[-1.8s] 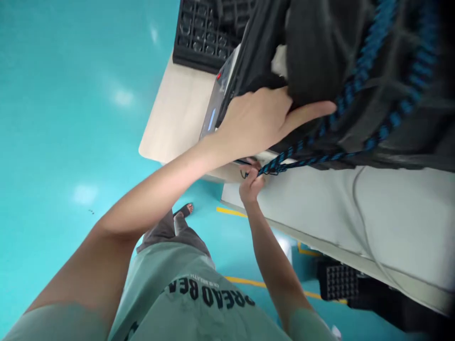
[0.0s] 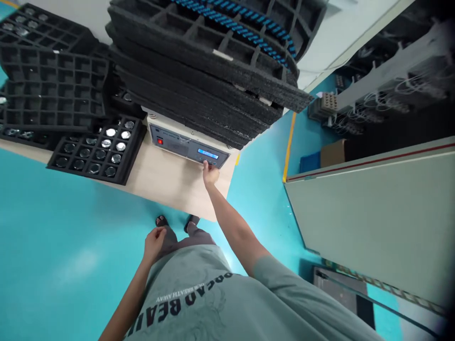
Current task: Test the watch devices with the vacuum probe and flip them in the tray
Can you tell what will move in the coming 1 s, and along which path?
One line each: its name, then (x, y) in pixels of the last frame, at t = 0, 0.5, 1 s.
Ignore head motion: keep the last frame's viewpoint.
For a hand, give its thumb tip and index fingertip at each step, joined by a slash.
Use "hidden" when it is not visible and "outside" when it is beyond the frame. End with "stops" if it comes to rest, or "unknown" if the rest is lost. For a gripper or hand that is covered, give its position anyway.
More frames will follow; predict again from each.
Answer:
left hand: (170, 226)/(168, 226) (161, 220)/(159, 220) (179, 204)/(178, 201)

